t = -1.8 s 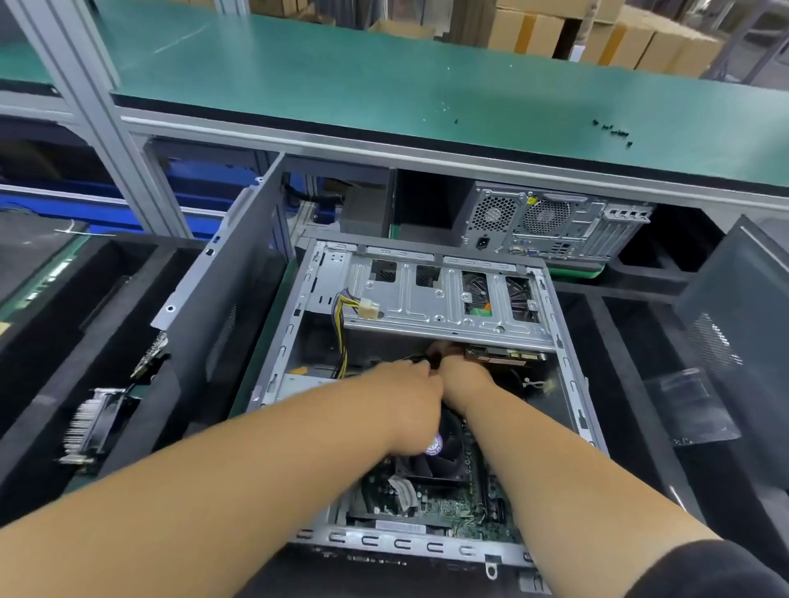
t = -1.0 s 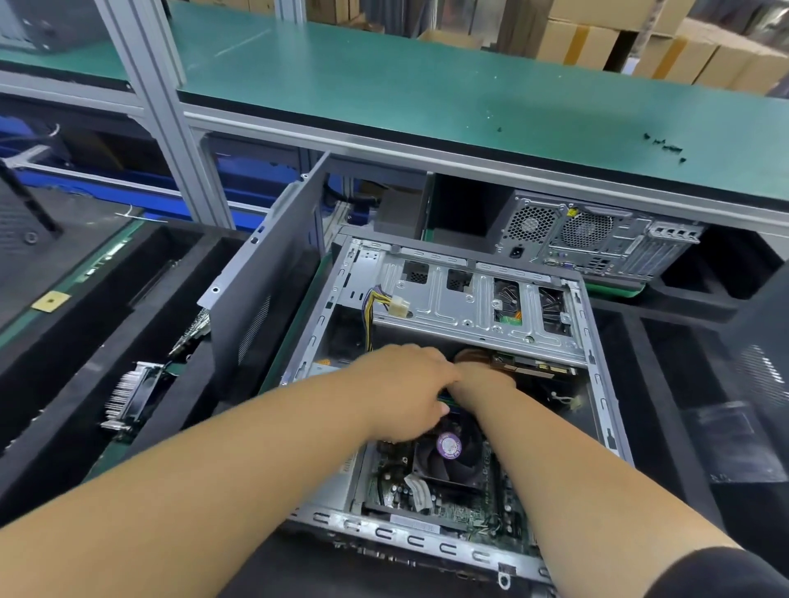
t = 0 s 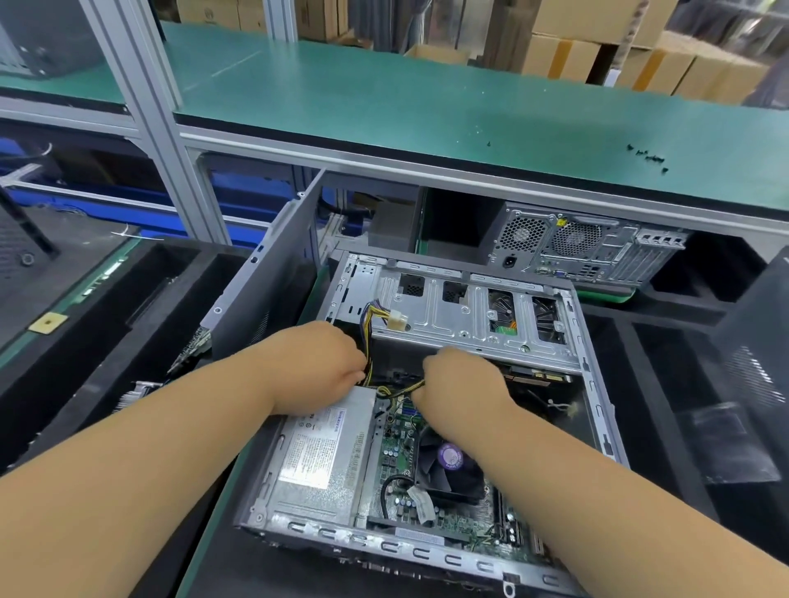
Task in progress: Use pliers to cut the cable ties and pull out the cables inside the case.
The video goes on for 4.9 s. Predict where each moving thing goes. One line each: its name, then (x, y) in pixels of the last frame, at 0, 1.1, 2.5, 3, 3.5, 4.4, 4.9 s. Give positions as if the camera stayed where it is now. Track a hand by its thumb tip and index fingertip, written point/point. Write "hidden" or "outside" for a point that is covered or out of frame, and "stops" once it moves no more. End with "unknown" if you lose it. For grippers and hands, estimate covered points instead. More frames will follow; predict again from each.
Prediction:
yellow and black power cable bundle: (367, 343) (364, 303) (365, 308) (356, 322) stops
black cable with white tag: hidden hidden (410, 383) (424, 386) (414, 395) (457, 388) (458, 389)
left hand: (366, 366)/(344, 380) (371, 325)/(354, 328) (382, 346)/(385, 356) (402, 380)/(415, 377) (399, 395)/(397, 400) (431, 370)/(424, 378) (423, 370)/(416, 380)
right hand: (421, 377)/(437, 388) (380, 297)/(383, 289) (430, 395)/(433, 379) (434, 399)/(436, 397) (412, 401)/(410, 397) (487, 411)/(498, 382) (512, 447)/(511, 410)

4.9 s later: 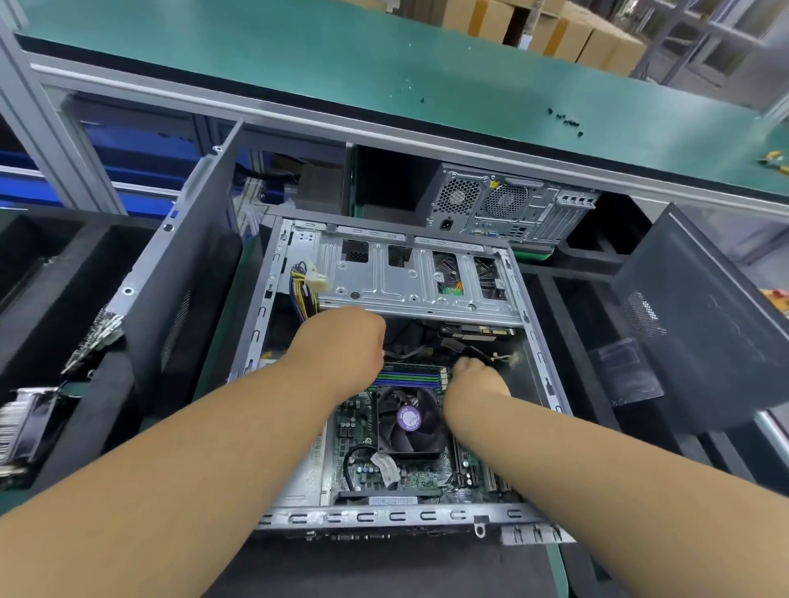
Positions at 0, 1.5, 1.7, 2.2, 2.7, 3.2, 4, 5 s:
black cable with white tag: (411, 353) (404, 352) (405, 353) (406, 354) (417, 313) (372, 224) (286, 232) (340, 277)
left hand: (377, 338)/(370, 349) (373, 349)/(367, 354) (373, 349)/(367, 352) (374, 349)/(366, 353) (396, 339)/(362, 337) (312, 304)/(330, 251) (309, 277)/(286, 216) (393, 364)/(421, 356)
right hand: (463, 401)/(459, 367) (472, 368)/(463, 362) (473, 371)/(464, 363) (473, 374)/(465, 371) (440, 369)/(449, 365) (413, 238)/(411, 244) (349, 247)/(333, 198) (431, 362)/(414, 368)

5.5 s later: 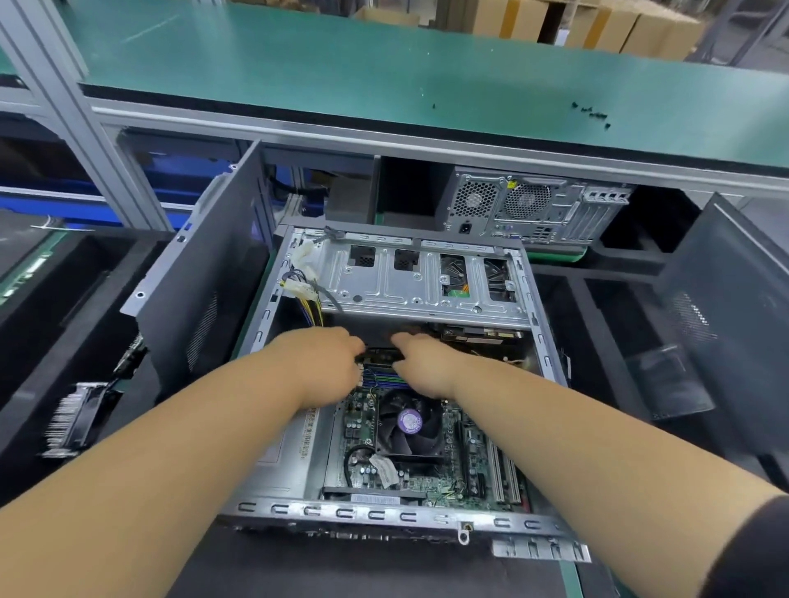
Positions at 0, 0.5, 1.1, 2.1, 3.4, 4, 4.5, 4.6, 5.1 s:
left hand: (356, 361)/(362, 351) (338, 339)/(337, 349) (335, 342)/(335, 353) (335, 341)/(335, 352) (336, 338)/(332, 349) (336, 341)/(331, 352) (335, 340)/(329, 356) (334, 339)/(327, 356) (333, 342)/(342, 354)
right hand: (398, 360)/(393, 340) (354, 356)/(366, 353) (355, 357)/(363, 355) (360, 357)/(366, 355) (390, 357)/(399, 361) (372, 342)/(374, 341) (371, 367)/(372, 360) (365, 375)/(362, 363) (352, 392)/(345, 370)

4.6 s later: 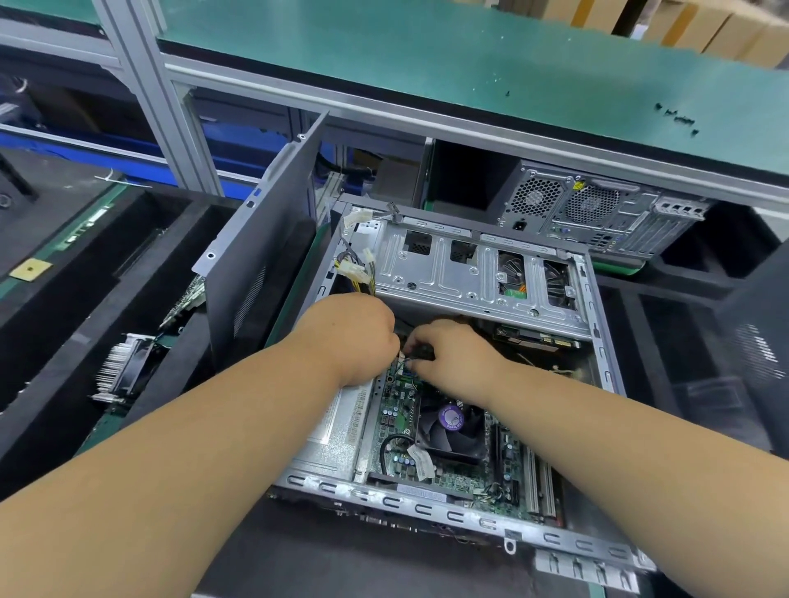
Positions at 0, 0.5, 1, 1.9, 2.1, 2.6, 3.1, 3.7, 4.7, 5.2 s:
left hand: (386, 324)/(375, 340) (384, 327)/(390, 340) (384, 327)/(379, 342) (384, 323)/(379, 338) (384, 323)/(378, 337) (384, 324)/(377, 339) (385, 326)/(380, 340) (392, 326)/(412, 339) (658, 421)/(705, 447) outside
right hand: (409, 364)/(405, 352) (392, 379)/(386, 356) (389, 380)/(385, 363) (382, 383)/(386, 366) (381, 386)/(384, 372) (416, 325)/(420, 344) (428, 322)/(421, 325) (466, 359)/(465, 358) outside/(782, 489) (752, 565)/(774, 564)

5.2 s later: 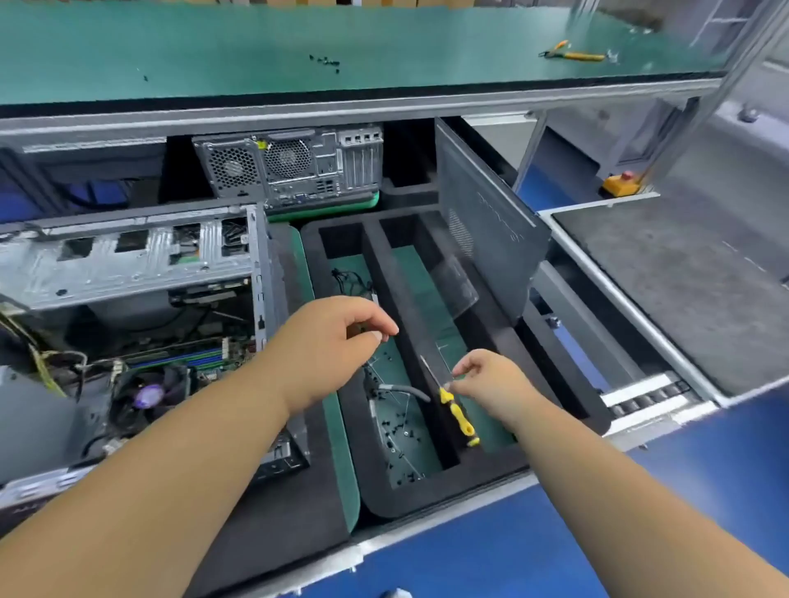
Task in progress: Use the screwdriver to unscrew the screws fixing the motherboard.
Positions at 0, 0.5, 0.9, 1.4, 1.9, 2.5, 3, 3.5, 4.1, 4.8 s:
yellow and black screwdriver: (451, 404) (445, 385) (379, 270) (212, 265) (142, 291) (197, 309) (200, 317) (203, 319) (211, 318) (202, 310)
left hand: (375, 333)/(400, 334) (381, 322)/(407, 320) (314, 295)/(338, 288) (127, 291)/(140, 284) (89, 337)/(118, 336) (186, 348)/(211, 320) (179, 338)/(214, 322) (182, 340)/(218, 328) stops
right hand: (443, 387)/(457, 378) (447, 395)/(455, 388) (388, 269)/(386, 265) (223, 262)/(241, 255) (142, 273)/(147, 274) (189, 306)/(196, 296) (190, 313)/(199, 302) (195, 314)/(199, 300) (197, 295)/(220, 299) (183, 305)/(211, 301)

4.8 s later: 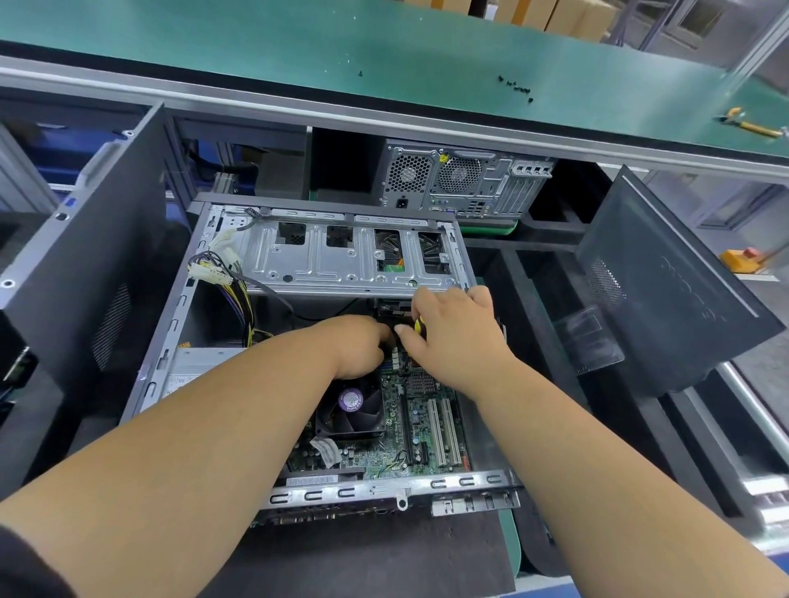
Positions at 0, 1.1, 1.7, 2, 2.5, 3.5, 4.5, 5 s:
left hand: (376, 348)/(393, 339) (370, 347)/(392, 335) (391, 351)/(400, 345) (388, 354)/(401, 345) stops
right hand: (405, 320)/(423, 320) (411, 321)/(420, 317) (410, 322)/(427, 320) (414, 325)/(420, 316) (410, 327)/(424, 319) (402, 319)/(421, 320) (416, 329)/(422, 317) (417, 333)/(422, 319)

